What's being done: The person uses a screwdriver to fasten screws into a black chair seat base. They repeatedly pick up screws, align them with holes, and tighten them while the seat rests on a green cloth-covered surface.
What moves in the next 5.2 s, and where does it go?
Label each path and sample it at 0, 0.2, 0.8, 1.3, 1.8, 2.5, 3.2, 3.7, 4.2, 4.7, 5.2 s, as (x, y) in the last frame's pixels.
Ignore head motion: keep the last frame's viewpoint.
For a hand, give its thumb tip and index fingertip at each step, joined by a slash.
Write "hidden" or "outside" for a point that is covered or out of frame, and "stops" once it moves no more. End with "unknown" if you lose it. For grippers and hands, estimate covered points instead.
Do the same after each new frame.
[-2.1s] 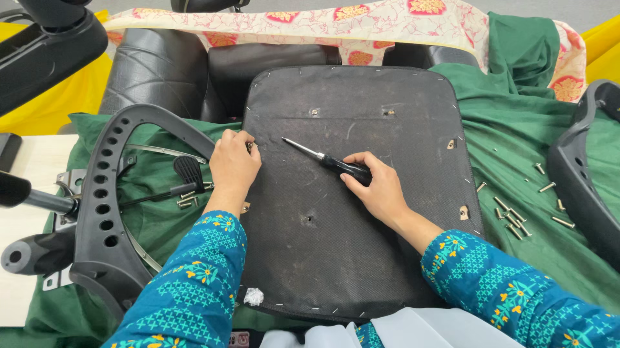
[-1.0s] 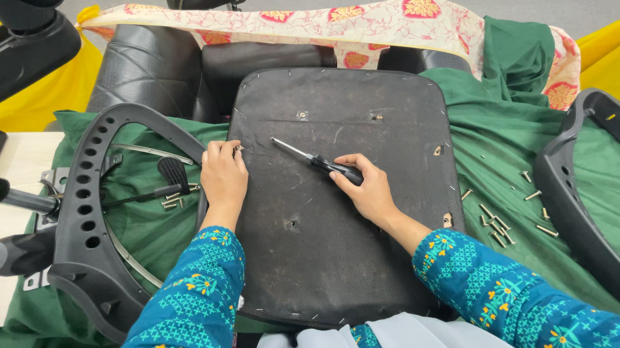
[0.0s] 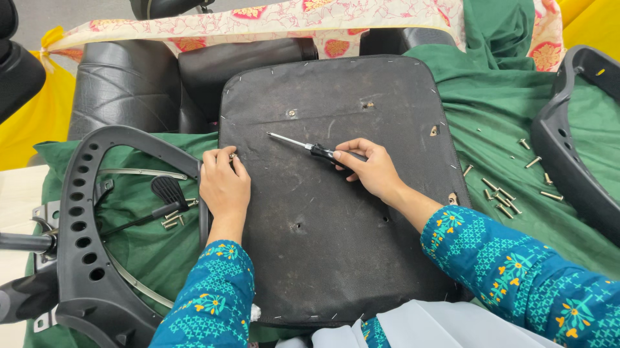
black-handled screwdriver: (316, 150) (316, 148) (316, 147) (316, 140) (316, 138) (316, 137) (320, 147) (323, 156) stops
left hand: (236, 158)/(233, 151) (233, 155)/(229, 146) (236, 146)/(228, 148) (234, 152)/(229, 146) (230, 150)/(227, 139) (229, 152)/(228, 139) (236, 143)/(226, 152) (229, 148)/(219, 154) (227, 155)/(224, 153) (228, 149)/(221, 158) (230, 145)/(226, 162)
right hand: (337, 153)/(337, 150) (337, 153)/(337, 149) (337, 150)/(337, 149) (343, 138)/(338, 143) (341, 136)/(337, 143) (340, 135)/(337, 141) (341, 154)/(338, 149) (346, 157)/(339, 157) stops

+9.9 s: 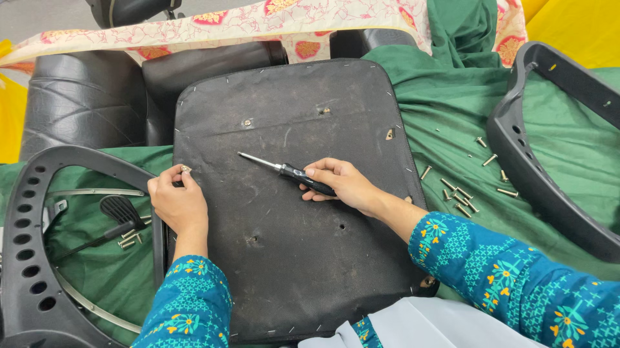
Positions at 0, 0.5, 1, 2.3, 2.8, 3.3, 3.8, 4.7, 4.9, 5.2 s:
left hand: (186, 173)/(183, 170) (188, 173)/(183, 173) (190, 171)/(186, 170) (191, 162)/(185, 169) (191, 155)/(190, 172) (192, 169)/(184, 160) (191, 167)/(182, 173) (188, 164)/(179, 174) (188, 163)/(180, 170) (182, 173)/(181, 170)

